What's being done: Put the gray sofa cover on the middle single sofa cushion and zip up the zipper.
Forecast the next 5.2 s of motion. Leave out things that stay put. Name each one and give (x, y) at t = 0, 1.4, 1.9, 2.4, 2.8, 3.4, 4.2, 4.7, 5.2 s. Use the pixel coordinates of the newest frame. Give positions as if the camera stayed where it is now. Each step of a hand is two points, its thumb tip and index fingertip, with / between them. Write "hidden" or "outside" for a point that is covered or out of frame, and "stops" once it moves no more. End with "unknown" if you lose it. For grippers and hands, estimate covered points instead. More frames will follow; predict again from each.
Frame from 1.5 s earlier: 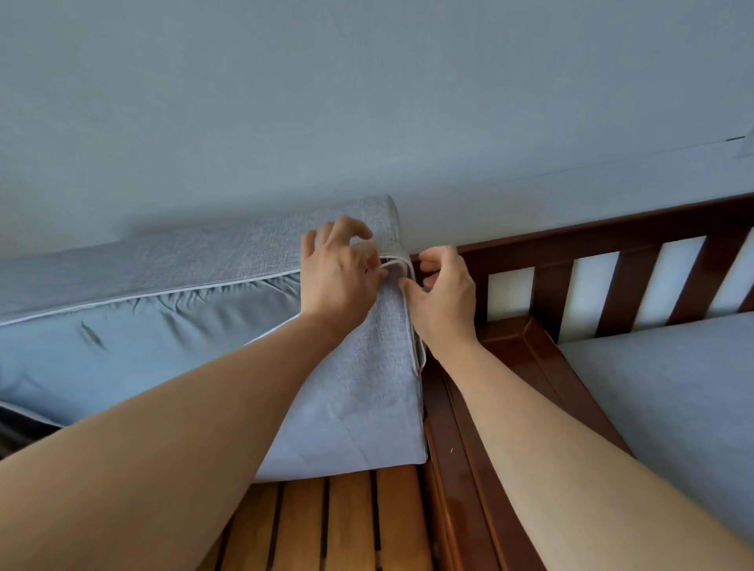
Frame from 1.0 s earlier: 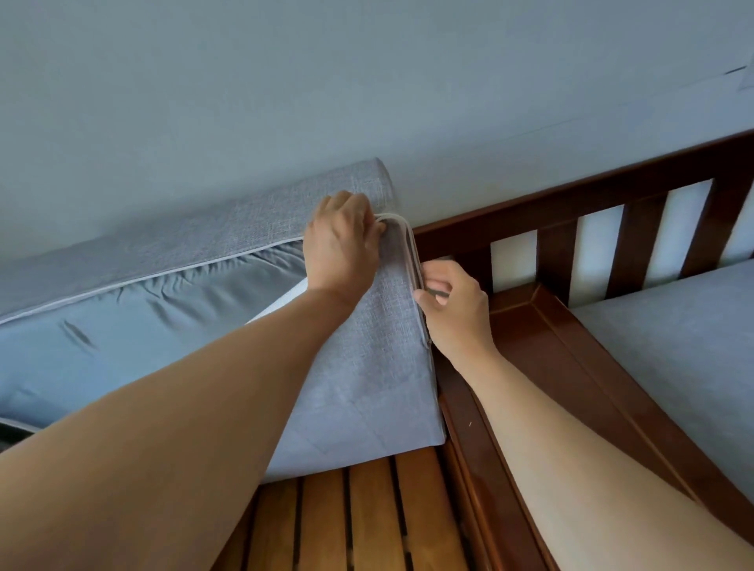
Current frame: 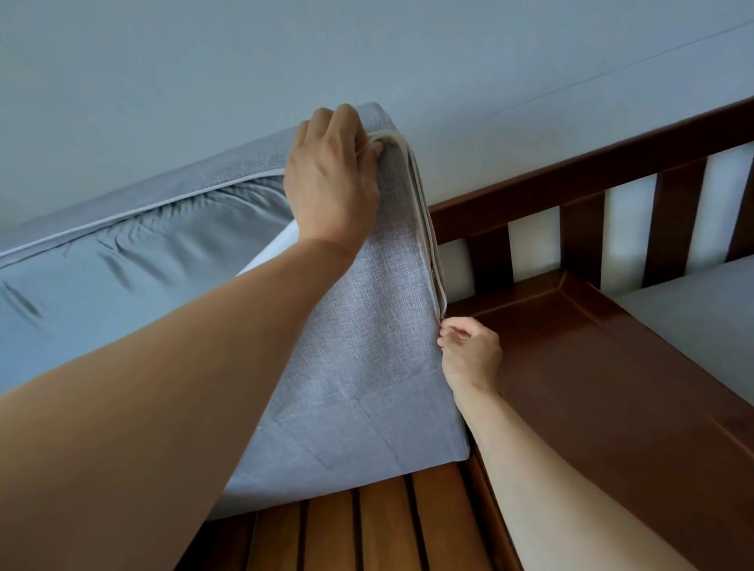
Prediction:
sofa cushion in gray zippered cover: (200, 271) (186, 282) (174, 286) (126, 241) (142, 250) (141, 261) (168, 246) (140, 284) (107, 306)
left hand: (366, 136)/(352, 145) (367, 136)/(353, 150) (370, 133)/(353, 147) (371, 143)/(353, 154) (370, 151)/(357, 156) (378, 141)/(371, 133) (320, 149)/(326, 151) (264, 174)/(267, 175) (132, 278)/(151, 267)
right hand: (451, 334)/(437, 327) (437, 305)/(429, 297) (434, 292)/(427, 277) (425, 170)/(398, 135) (403, 173)/(404, 140) (387, 156)/(391, 148) (396, 151)/(401, 144) (344, 176)/(341, 158) (263, 208)/(247, 190)

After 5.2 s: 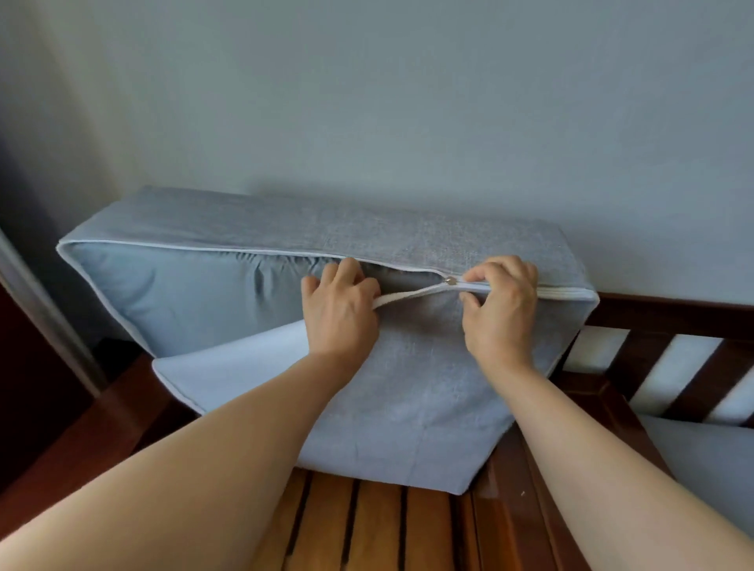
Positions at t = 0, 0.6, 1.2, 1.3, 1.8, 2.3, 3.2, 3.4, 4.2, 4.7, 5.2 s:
sofa cushion in gray zippered cover: (330, 324) (325, 322) (272, 316) (273, 314) (263, 308) (224, 299) (159, 289) (155, 287) (194, 290) (194, 291) (171, 287)
left hand: (352, 309)/(364, 303) (192, 272)/(206, 272) (210, 270)/(207, 267) (206, 264)/(201, 262) (203, 259)/(195, 258) (130, 268)/(128, 262) (86, 245)/(76, 238) (84, 245)/(79, 232) (122, 251)/(108, 248) (118, 244)/(112, 250) (62, 242)/(50, 246)
right hand: (467, 298)/(467, 286) (470, 295)/(464, 284) (452, 311)/(462, 278) (454, 310)/(464, 276) (351, 300)/(356, 267) (201, 284)/(204, 255) (131, 275)/(137, 248) (141, 264)/(146, 236) (143, 262)/(132, 245) (144, 261)/(130, 244) (100, 259)/(97, 240)

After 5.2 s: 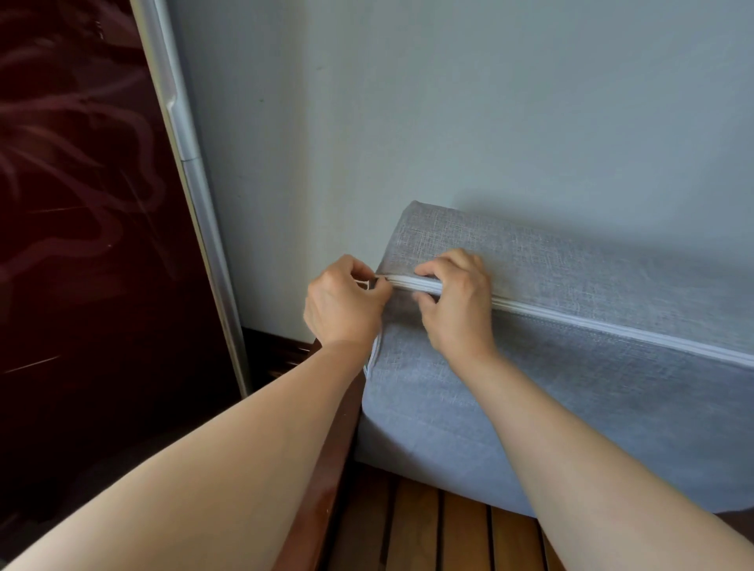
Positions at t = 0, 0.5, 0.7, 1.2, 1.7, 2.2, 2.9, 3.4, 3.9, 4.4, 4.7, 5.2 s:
sofa cushion in gray zippered cover: (554, 359) (525, 352) (520, 349) (523, 339) (525, 336) (522, 332) (518, 334) (511, 341) (507, 339) (508, 344) (496, 346) (492, 358)
left hand: (383, 276)/(373, 280) (376, 277)/(376, 287) (375, 279)/(369, 291) (385, 291)/(384, 291) (377, 284)/(383, 291) (382, 292)/(385, 288) (378, 277)/(372, 293) (380, 291)/(369, 304) (381, 292)/(370, 310) (379, 322)/(373, 333) (377, 325)/(364, 337) (374, 350)/(367, 357)
right hand: (416, 298)/(418, 278) (403, 277)/(403, 279) (403, 280)/(404, 281) (391, 279)/(384, 271) (393, 280)/(386, 274) (397, 277)/(386, 273) (397, 274)/(386, 272) (396, 273)/(387, 274) (396, 285)/(387, 280) (397, 291)/(385, 287) (396, 310)/(392, 298) (387, 348)/(377, 316)

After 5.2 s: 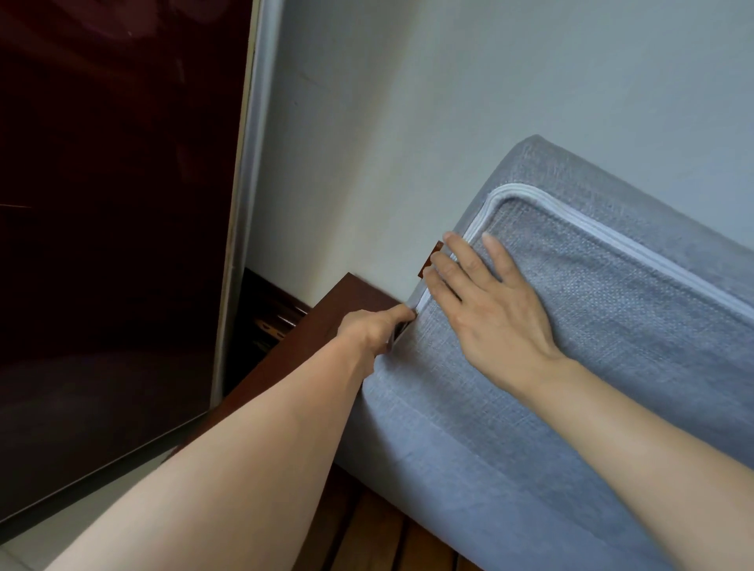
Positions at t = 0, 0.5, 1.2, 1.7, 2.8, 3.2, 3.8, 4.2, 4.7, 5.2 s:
sofa cushion in gray zippered cover: (589, 359) (558, 358) (713, 413) (712, 427) (735, 489) outside outside outside outside outside
left hand: (414, 312)/(397, 322) (390, 346)/(384, 350) (559, 192)/(518, 170) (681, 356)/(744, 312) outside outside outside outside outside outside
right hand: (456, 299)/(442, 263) (448, 317)/(434, 280) (683, 361)/(729, 272) outside outside outside outside outside outside outside

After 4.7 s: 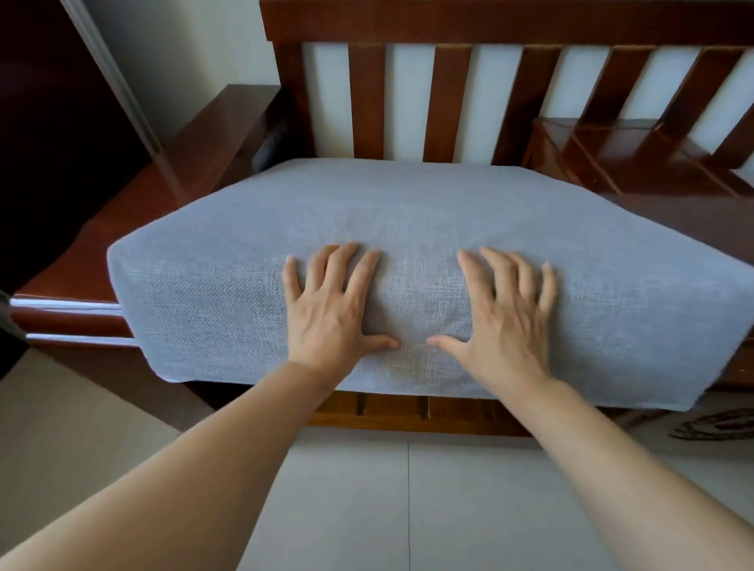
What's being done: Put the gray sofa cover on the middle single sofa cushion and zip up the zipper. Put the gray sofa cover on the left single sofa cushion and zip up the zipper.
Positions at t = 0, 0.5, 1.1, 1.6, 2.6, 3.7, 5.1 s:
sofa cushion in gray zippered cover: (418, 265) (408, 297) (413, 261) (413, 261) (413, 261) hidden hidden
left hand: (392, 345)/(365, 256) (373, 408)/(396, 349) (388, 405)/(388, 331) (315, 344)/(290, 275) unknown
right hand: (430, 344)/(467, 256) (441, 422)/(429, 361) (453, 441)/(446, 364) (413, 349)/(407, 299) unknown

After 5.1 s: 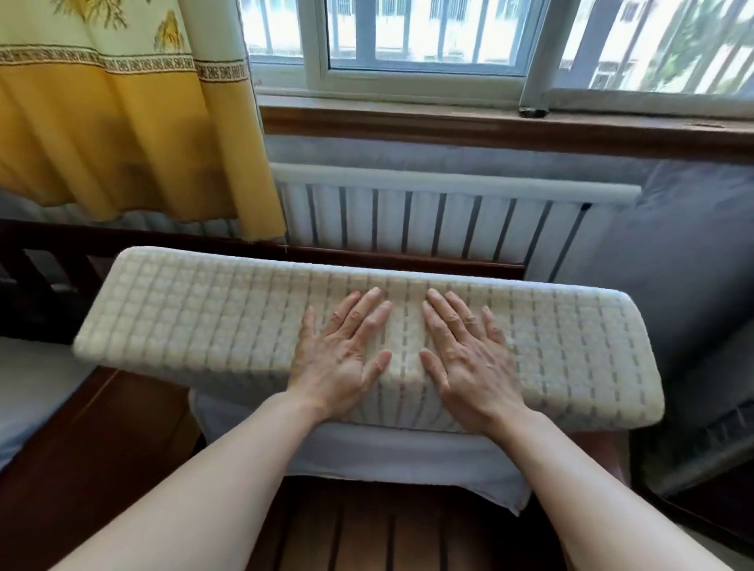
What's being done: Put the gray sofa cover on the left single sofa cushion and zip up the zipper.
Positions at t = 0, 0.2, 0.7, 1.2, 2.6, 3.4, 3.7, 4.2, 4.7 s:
white cushion with dashed pattern: (377, 347) (371, 332) (361, 343) (359, 369) (391, 493) stops
gray fabric cushion cover: (377, 457) (369, 424) (405, 386) (341, 230) (380, 256) (387, 307) (388, 309) (393, 305) (388, 301)
left hand: (389, 347)/(385, 293) (400, 321)/(398, 265) (430, 274)/(415, 263) (426, 245)/(413, 267) (449, 272)/(454, 269) (442, 334)/(450, 324) (449, 340)/(457, 334) (433, 335)/(445, 342) (490, 345)/(467, 340)
right hand: (419, 346)/(425, 295) (423, 314)/(435, 262) (446, 277)/(454, 265) (451, 258)/(455, 271) (476, 269)/(472, 268) (506, 343)/(492, 345) (504, 346)/(491, 343) (511, 346)/(497, 342) (514, 361)/(505, 353)

